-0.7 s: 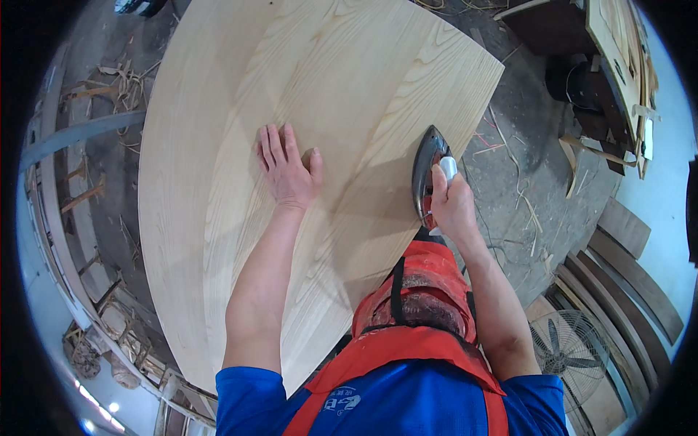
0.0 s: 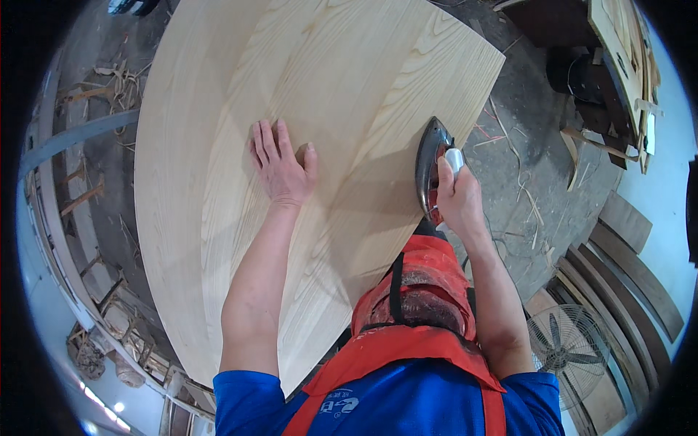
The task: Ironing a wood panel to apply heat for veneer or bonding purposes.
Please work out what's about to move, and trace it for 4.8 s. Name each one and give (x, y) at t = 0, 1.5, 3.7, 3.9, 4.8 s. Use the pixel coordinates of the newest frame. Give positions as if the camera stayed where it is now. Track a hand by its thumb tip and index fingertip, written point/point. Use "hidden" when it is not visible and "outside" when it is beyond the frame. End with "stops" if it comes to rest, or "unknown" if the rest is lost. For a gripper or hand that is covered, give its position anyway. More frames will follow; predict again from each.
red and white electric iron: (436, 171) (475, 87) (322, 317) (333, 294) (352, 212)
braided iron cord with yellow tape: hidden hidden (409, 232) (421, 249) (425, 293)
left hand: (308, 146)/(279, 120) (309, 145)/(279, 118) (422, 232)/(425, 227) (441, 266)/(445, 261) (397, 325)/(389, 322)
right hand: (442, 162)/(445, 176) (480, 66)/(481, 94) (309, 332)/(313, 307) (321, 314)/(326, 286) (328, 220)/(350, 200)

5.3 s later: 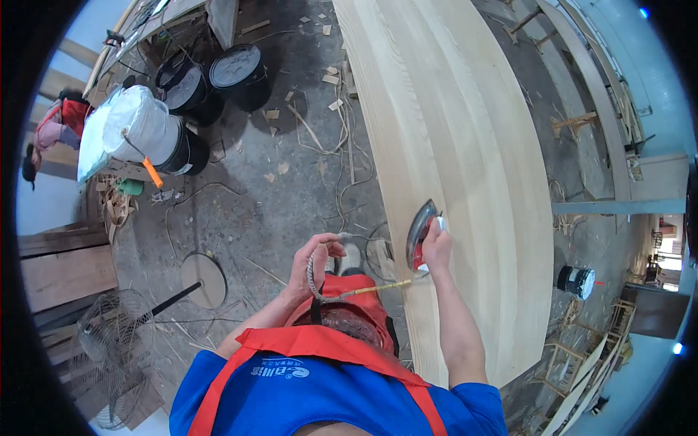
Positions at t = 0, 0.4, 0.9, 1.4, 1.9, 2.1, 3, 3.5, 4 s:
red and white electric iron: (423, 237) (402, 153) (379, 67) (369, 26) outside outside outside outside (375, 64)
braided iron cord with yellow tape: (338, 296) (345, 216) (334, 102) (300, 29) outside outside outside outside outside
left hand: (327, 245)/(339, 239) (332, 174)/(345, 177) (317, 80)/(327, 95) (282, 14)/(290, 25) outside outside outside outside (338, 1)/outside
right hand: (435, 221)/(431, 234) (407, 130)/(408, 150) (381, 45)/(385, 64) (371, 9)/(377, 27) outside outside outside outside (391, 62)/(377, 70)

